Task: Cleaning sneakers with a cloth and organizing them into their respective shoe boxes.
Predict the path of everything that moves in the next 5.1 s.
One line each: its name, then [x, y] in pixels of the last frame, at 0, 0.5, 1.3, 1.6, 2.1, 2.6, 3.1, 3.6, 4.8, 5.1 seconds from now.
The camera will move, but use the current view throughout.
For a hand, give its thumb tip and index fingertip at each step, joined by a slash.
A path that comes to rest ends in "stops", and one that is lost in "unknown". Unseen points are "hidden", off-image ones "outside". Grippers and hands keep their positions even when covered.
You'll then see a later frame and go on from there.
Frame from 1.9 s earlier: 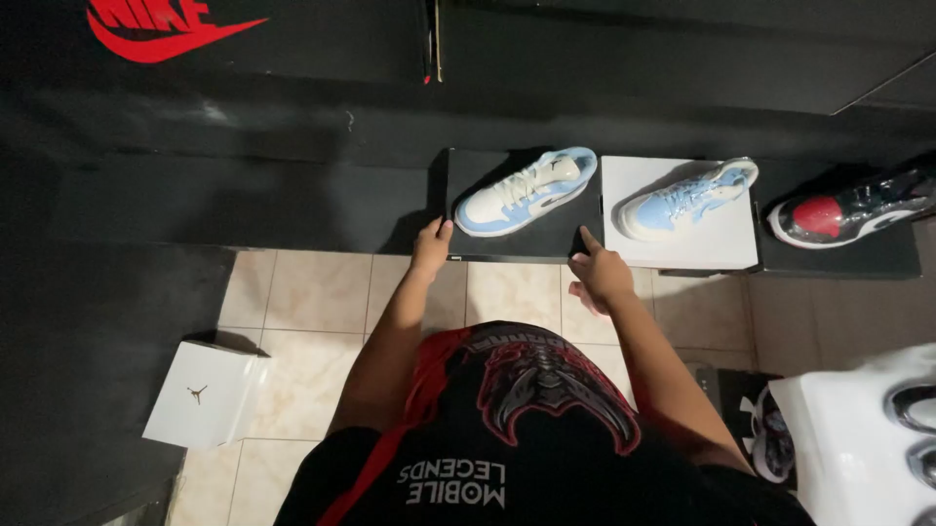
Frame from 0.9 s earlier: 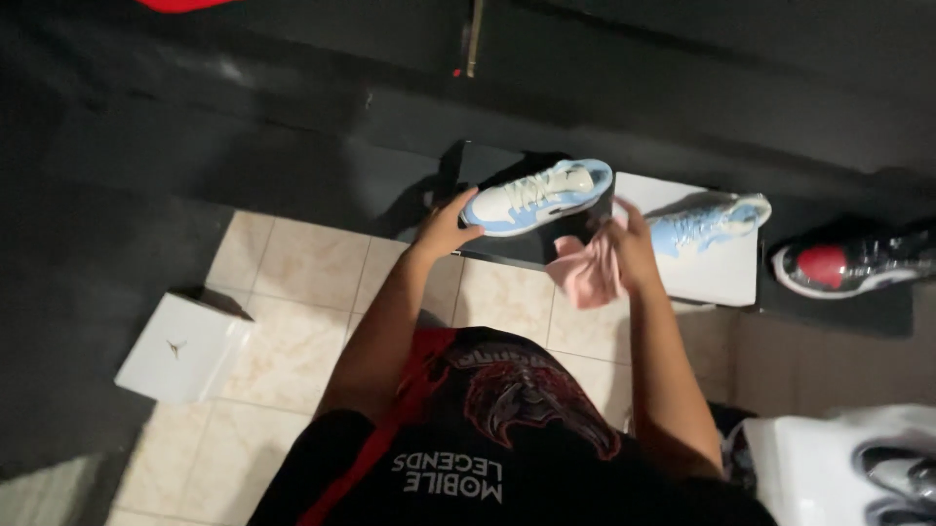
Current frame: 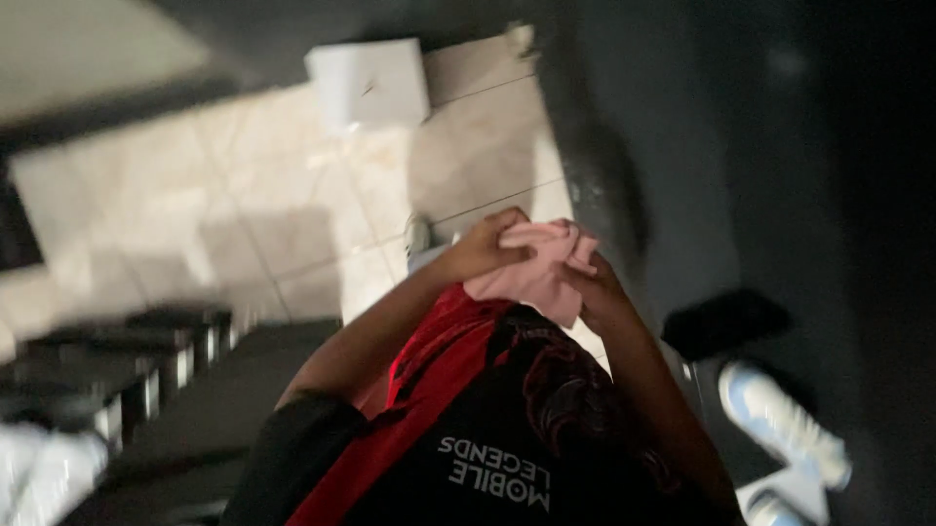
pink cloth: [535, 269] [412, 285] [432, 269] [418, 249] [430, 284] [575, 300] [614, 330] [737, 336] [741, 263] [769, 155]
white Jordan shoe box: [369, 85] [369, 85] [365, 223] [361, 215] [349, 252] [633, 227] [705, 291] [687, 273] [699, 254] [680, 257]
left hand: [531, 260]/[531, 237] [387, 297]/[376, 283] [360, 228]/[337, 226] [365, 227]/[347, 230] [336, 265]/[313, 269] [582, 175]/[548, 146] [652, 209]/[627, 154] [657, 193]/[631, 160] [660, 160]/[647, 157] [632, 166]/[637, 146]
right hand: [571, 248]/[571, 230] [422, 270]/[423, 261] [439, 251]/[431, 250] [421, 227]/[423, 229] [434, 258]/[433, 251] [627, 309]/[623, 306] [659, 343]/[634, 344] [633, 334]/[730, 329] [752, 242]/[744, 271] [886, 220]/[852, 217]

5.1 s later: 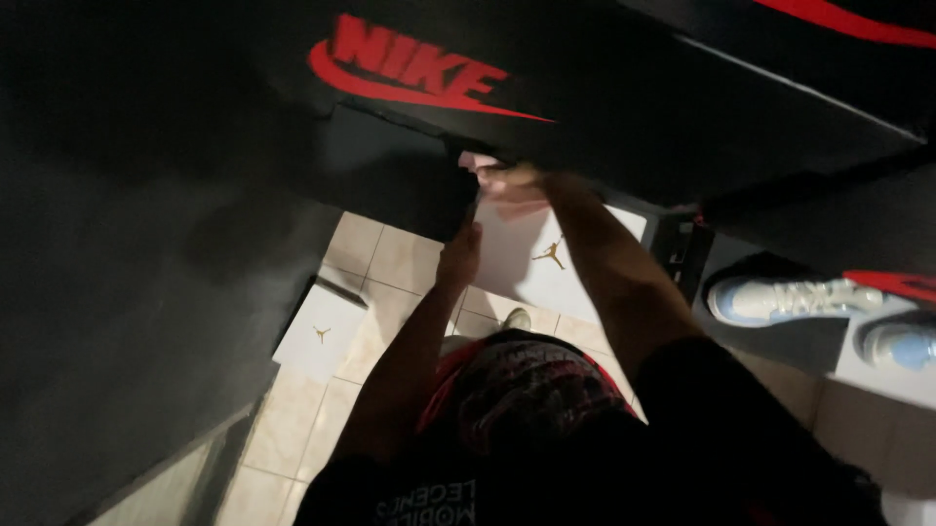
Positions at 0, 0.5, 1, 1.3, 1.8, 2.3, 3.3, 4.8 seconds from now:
pink cloth: [505, 187] [530, 204] [600, 214] [525, 185] [528, 178] [574, 197] [517, 177] [554, 217]
white Jordan shoe box: [550, 254] [549, 252] [551, 242] [553, 245] [548, 235] [548, 235] [556, 242] [607, 240]
left hand: [482, 240]/[476, 227] [479, 222]/[475, 220] [481, 222]/[475, 219] [481, 216]/[473, 205] [476, 210]/[468, 202] [479, 203]/[471, 197] [487, 207]/[487, 202] [524, 192]/[520, 200]
right hand: [587, 149]/[566, 169] [512, 192]/[509, 181] [594, 192]/[592, 209] [505, 180]/[517, 180] [509, 185]/[512, 170] [568, 180]/[556, 181] [544, 166]/[541, 169] [538, 258]/[551, 219]

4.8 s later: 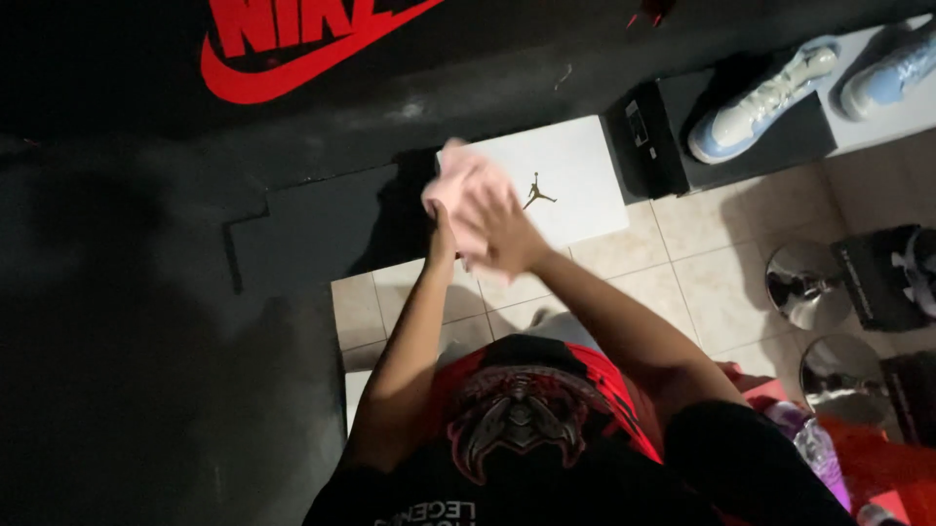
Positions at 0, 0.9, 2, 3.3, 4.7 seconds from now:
pink cloth: [468, 200] [464, 167] [564, 158] [600, 256] [581, 256]
white Jordan shoe box: [535, 190] [497, 190] [497, 192] [492, 195] [537, 215]
left hand: [428, 191]/[434, 197] [417, 208]/[404, 201] [428, 211]/[406, 207] [425, 206]/[394, 201] [482, 240]/[446, 216]
right hand: [475, 248]/[466, 204] [456, 218]/[451, 175] [547, 143]/[560, 145] [623, 234]/[600, 222] [584, 234]/[582, 246]

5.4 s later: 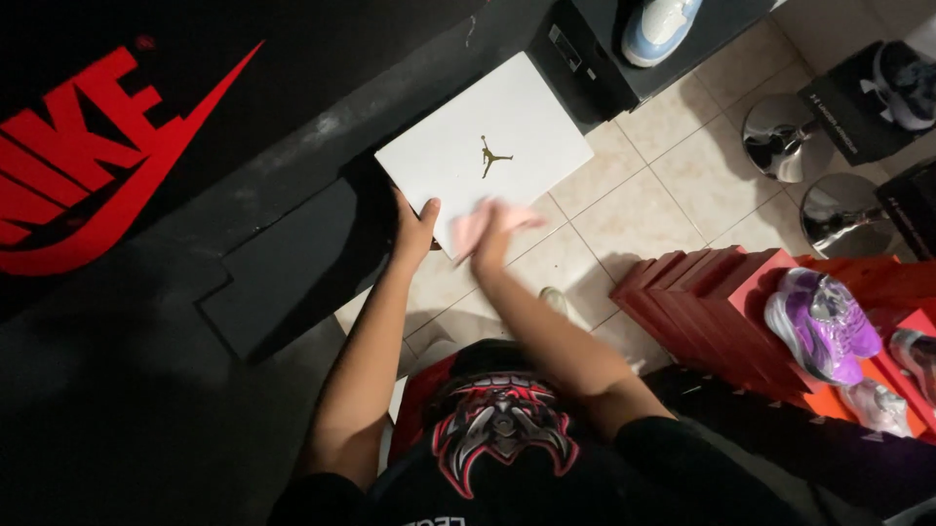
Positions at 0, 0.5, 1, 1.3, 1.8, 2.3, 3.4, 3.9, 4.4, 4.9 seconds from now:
pink cloth: [486, 228] [547, 172] [506, 275] [534, 259] [338, 288] [331, 227] [359, 266] [332, 256] [304, 208] [315, 216]
white Jordan shoe box: [487, 155] [489, 141] [491, 142] [427, 178] stops
left hand: [434, 196]/[392, 185] [440, 186]/[399, 177] [439, 185]/[398, 179] [459, 245]/[404, 213] [330, 314]/[304, 297] [331, 206]/[324, 197] [361, 237]/[361, 237] [327, 225]/[355, 248] [316, 190]/[322, 193] [332, 195]/[327, 199]
right hand: [496, 198]/[496, 201] [558, 153]/[544, 159] [502, 241]/[492, 248] [533, 253]/[524, 245] [448, 215]/[434, 190] [453, 206]/[454, 152] [447, 205]/[454, 152] [446, 207]/[452, 153] stops

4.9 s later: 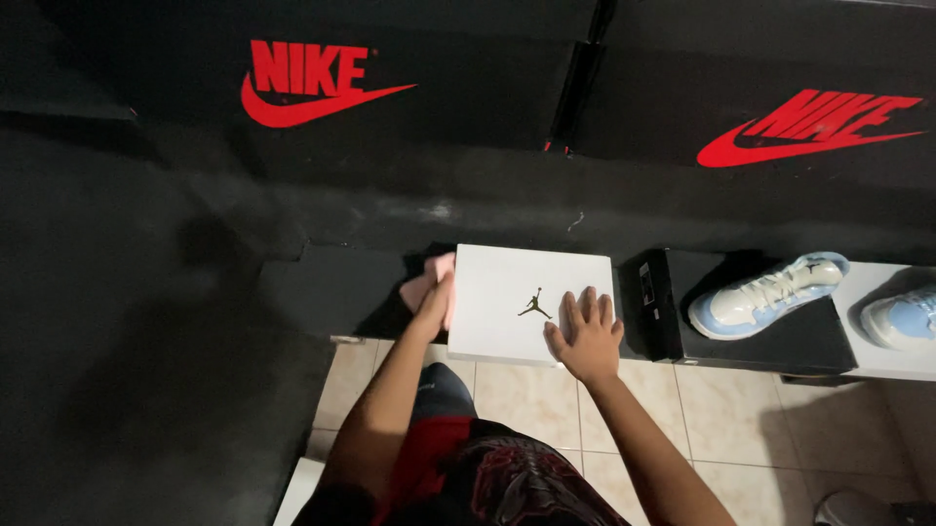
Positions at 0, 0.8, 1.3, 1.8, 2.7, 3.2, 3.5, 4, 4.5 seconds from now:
pink cloth: [430, 286] [449, 288] [563, 204] [594, 208] [504, 187] [517, 193] [595, 223] [506, 215] [503, 192]
white Jordan shoe box: [532, 304] [542, 301] [539, 286] [545, 287] [547, 274] [546, 273] [544, 265] [540, 278] [547, 278]
left hand: [454, 279]/[445, 280] [445, 281]/[443, 277] [598, 235]/[590, 201] [616, 227]/[608, 232] [542, 217]/[531, 202] [553, 218]/[546, 196] [599, 241]/[603, 239] [545, 236]/[537, 243] [542, 216]/[531, 201]
right hand: [548, 328]/[567, 296] [663, 239]/[637, 239] [654, 204]/[657, 181] [668, 201]/[664, 167] [664, 205]/[654, 191] [664, 205]/[653, 193] [670, 198]/[657, 184] [662, 202]/[649, 190] [673, 204]/[662, 191]

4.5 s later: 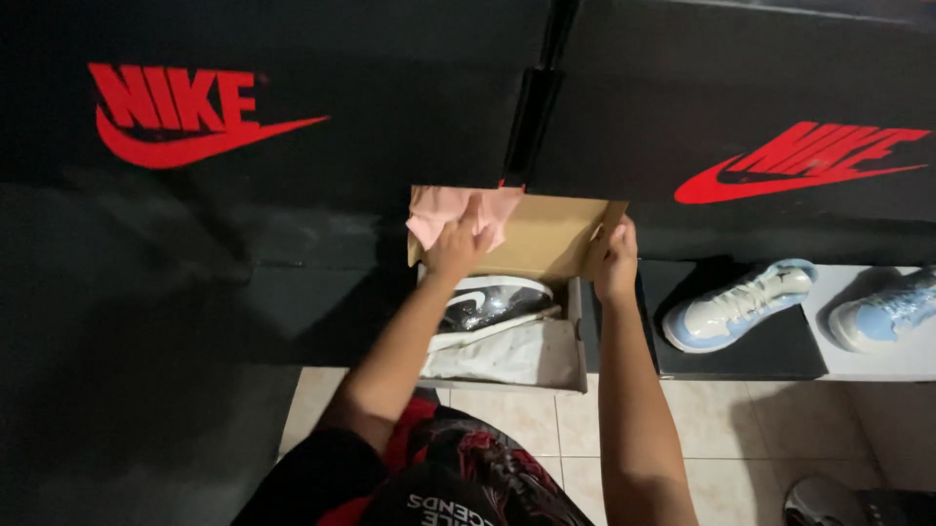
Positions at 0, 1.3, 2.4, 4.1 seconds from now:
pink cloth: [461, 215] [420, 219] [396, 283] [472, 356]
white Jordan shoe box: [509, 297] [505, 290] [483, 309] [503, 307]
black sneaker in plastic wrap: [493, 308] [493, 308] [439, 283] [527, 330]
left hand: [499, 236]/[488, 222] [442, 228]/[436, 209] [392, 247]/[382, 233] [451, 336]/[461, 339]
right hand: [621, 221]/[611, 208] [591, 256]/[593, 249] [471, 276]/[470, 260] [573, 375]/[558, 363]

